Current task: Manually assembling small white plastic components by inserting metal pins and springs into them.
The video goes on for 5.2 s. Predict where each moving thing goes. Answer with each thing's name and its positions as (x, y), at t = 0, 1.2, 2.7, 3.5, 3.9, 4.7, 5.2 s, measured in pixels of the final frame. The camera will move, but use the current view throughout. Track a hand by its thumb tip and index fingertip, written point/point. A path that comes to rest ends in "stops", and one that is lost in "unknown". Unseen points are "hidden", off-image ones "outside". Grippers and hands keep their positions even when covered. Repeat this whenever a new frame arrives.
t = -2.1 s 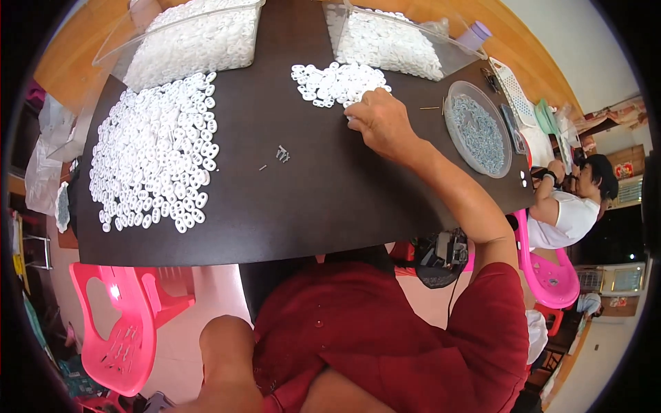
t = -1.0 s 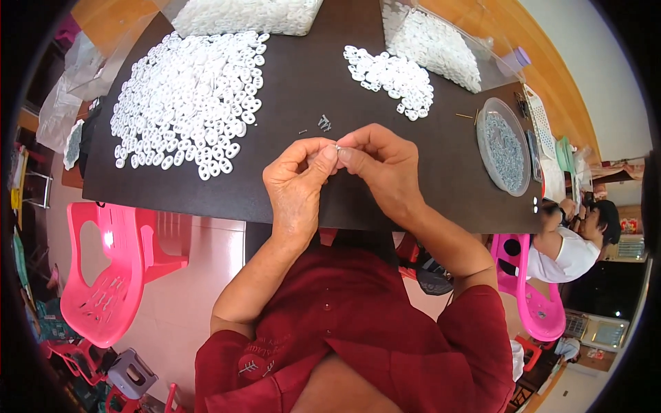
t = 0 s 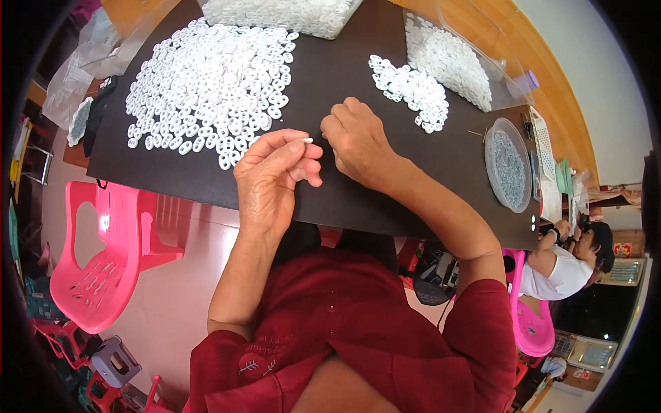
white oval plastic piece: (308, 140) (330, 154) (331, 153) (361, 157) (366, 160) (374, 165) (373, 166)
small metal pin: hidden (339, 154) (339, 153) (371, 157) (375, 160) (383, 166) (382, 165)
left hand: (293, 139)/(300, 134) (333, 152)/(336, 149) (333, 152)/(339, 150) (360, 157)/(364, 151) unknown
right hand: (336, 136)/(332, 134) (344, 159)/(342, 146) (345, 148)/(346, 149) outside (522, 361)/(519, 360) (428, 141)/(429, 136) (424, 129)/(419, 122)

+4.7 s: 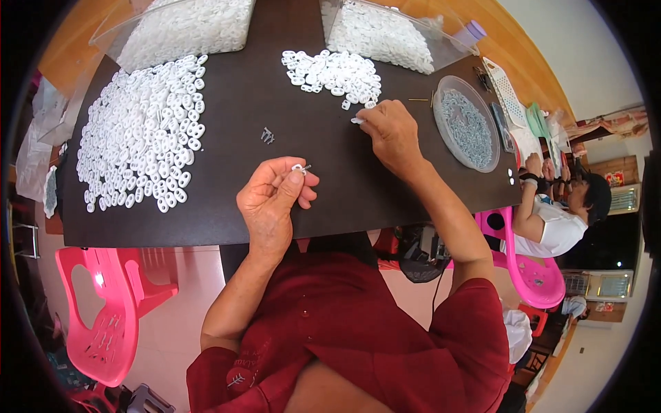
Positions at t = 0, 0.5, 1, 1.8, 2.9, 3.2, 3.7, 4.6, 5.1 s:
white oval plastic piece: (299, 168) (297, 170) (286, 165) (272, 170) (269, 169) (263, 173) (263, 176) (259, 178) (256, 182)
small metal pin: (308, 167) (306, 166) (296, 161) (279, 169) hidden hidden hidden hidden hidden
white oval plastic piece: (356, 121) (351, 112) (312, 151) (284, 162) (265, 162) (265, 165) (263, 169) (260, 172) (257, 178)
left hand: (297, 169)/(301, 163) (294, 168)/(300, 161) (284, 166)/(287, 151) (271, 173)/(276, 162) (252, 167)/(261, 152) (251, 172)/(257, 155) (252, 175)/(259, 162) (250, 183)/(249, 160) (244, 182)/(245, 166)
right hand: (364, 123)/(364, 117) (354, 112)/(348, 106) (316, 153)/(308, 142) (289, 163)/(280, 152) (278, 173)/(264, 153) (276, 171)/(263, 153) (271, 176)/(260, 155) (266, 185)/(264, 164) (262, 186)/(258, 164)

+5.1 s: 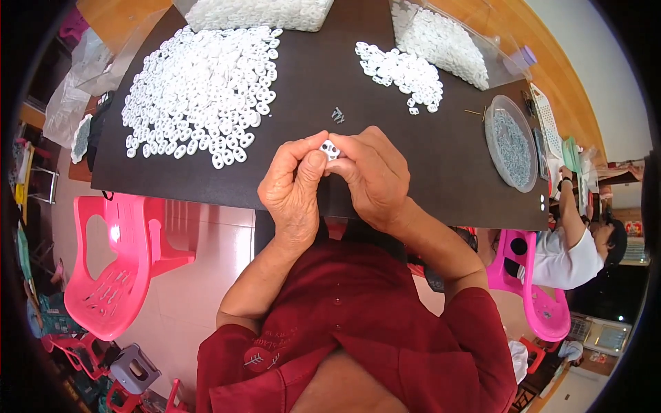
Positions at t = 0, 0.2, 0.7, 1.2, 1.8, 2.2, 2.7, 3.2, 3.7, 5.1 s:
white oval plastic piece: (329, 154) (326, 155) (324, 155) (331, 156) (345, 153) hidden hidden hidden hidden hidden
white oval plastic piece: (330, 150) (329, 151) (325, 152) (333, 153) (347, 151) hidden hidden hidden hidden hidden
white oval plastic piece: hidden hidden (414, 111) (414, 111) (414, 111) (414, 111) (414, 111) (413, 106) (349, 157) (318, 153)
left hand: (318, 151)/(320, 136) (312, 150)/(319, 138) (306, 150)/(313, 136) (311, 156)/(322, 145) (328, 151)/(337, 138) (340, 146)/(339, 128) (325, 138)/(328, 129) (342, 141)/(346, 135) (338, 143)/(349, 147) (313, 142)/(323, 149)
right hand: (333, 159)/(336, 136) (330, 161)/(334, 138) (324, 161)/(330, 139) (332, 158)/(336, 143) (345, 156)/(356, 145) (486, 26)/(490, 21) (426, 106)/(425, 102) (412, 110)/(415, 112) (360, 152)/(358, 150) (348, 117)/(350, 115)

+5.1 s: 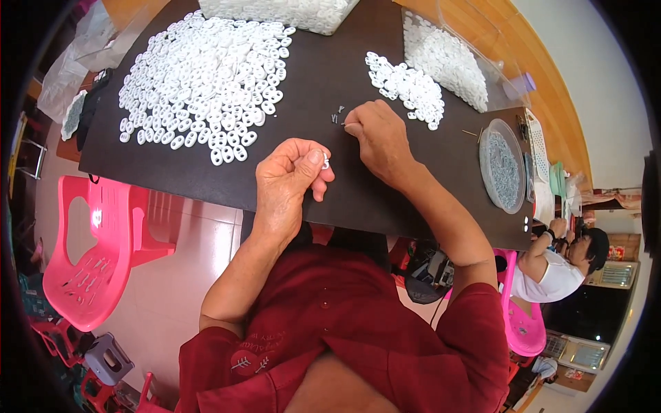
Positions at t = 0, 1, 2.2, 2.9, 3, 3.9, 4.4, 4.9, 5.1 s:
white oval plastic piece: (325, 161) (333, 152) (333, 153) (333, 156) (333, 156) (333, 157) (336, 157) (332, 146) (330, 145)
small metal pin: hidden (349, 130) hidden (340, 155) (340, 155) (339, 157) (339, 157) (337, 147) (336, 147)
left hand: (318, 148)/(326, 156) (334, 147)/(335, 146) (333, 152)/(337, 150) (335, 153)/(337, 153) unknown

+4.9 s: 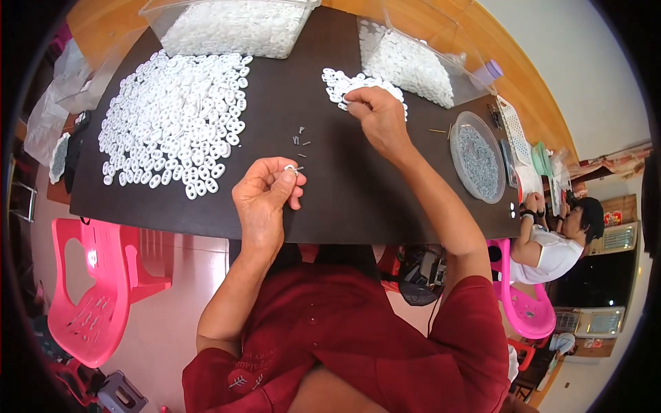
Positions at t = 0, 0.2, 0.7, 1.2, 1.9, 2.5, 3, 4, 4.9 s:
white oval plastic piece: hidden hidden (321, 113) (321, 137) (306, 163) (299, 169) stops
right hand: (351, 107)/(348, 100) (341, 102)/(340, 99) (331, 111)/(328, 108) (325, 141)/(317, 128) (312, 165)/(303, 150) (306, 172)/(297, 157) (304, 172)/(297, 162) (308, 178)/(302, 161) (303, 187)/(301, 164)

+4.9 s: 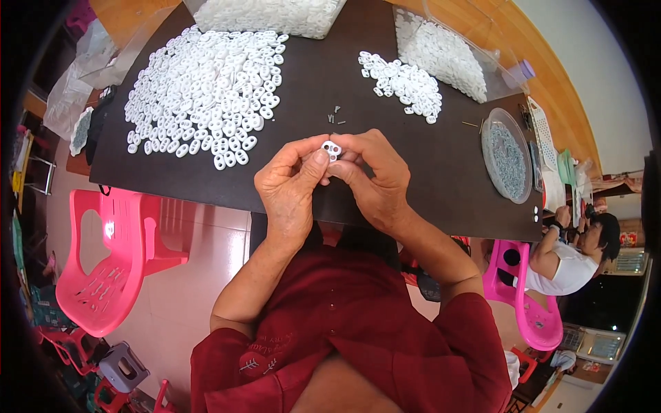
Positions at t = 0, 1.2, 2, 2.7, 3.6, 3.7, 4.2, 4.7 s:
white oval plastic piece: (332, 155) (325, 158) (333, 154) (352, 147) hidden hidden hidden hidden
white oval plastic piece: (332, 149) (326, 156) (333, 152) (353, 145) hidden hidden hidden hidden
left hand: (325, 151)/(327, 136) (313, 157)/(319, 147) (320, 156)/(328, 144) (345, 154)/(349, 134) (313, 137)/(313, 126) (316, 138)/(316, 127) (314, 134)/(316, 126) (325, 135)/(326, 126)
right hand: (338, 164)/(338, 140) (333, 160)/(332, 145) (342, 162)/(341, 145) (363, 151)/(361, 141) (405, 70)/(401, 66) (374, 75)/(374, 74) (365, 73)/(369, 73) (341, 116)/(338, 120)

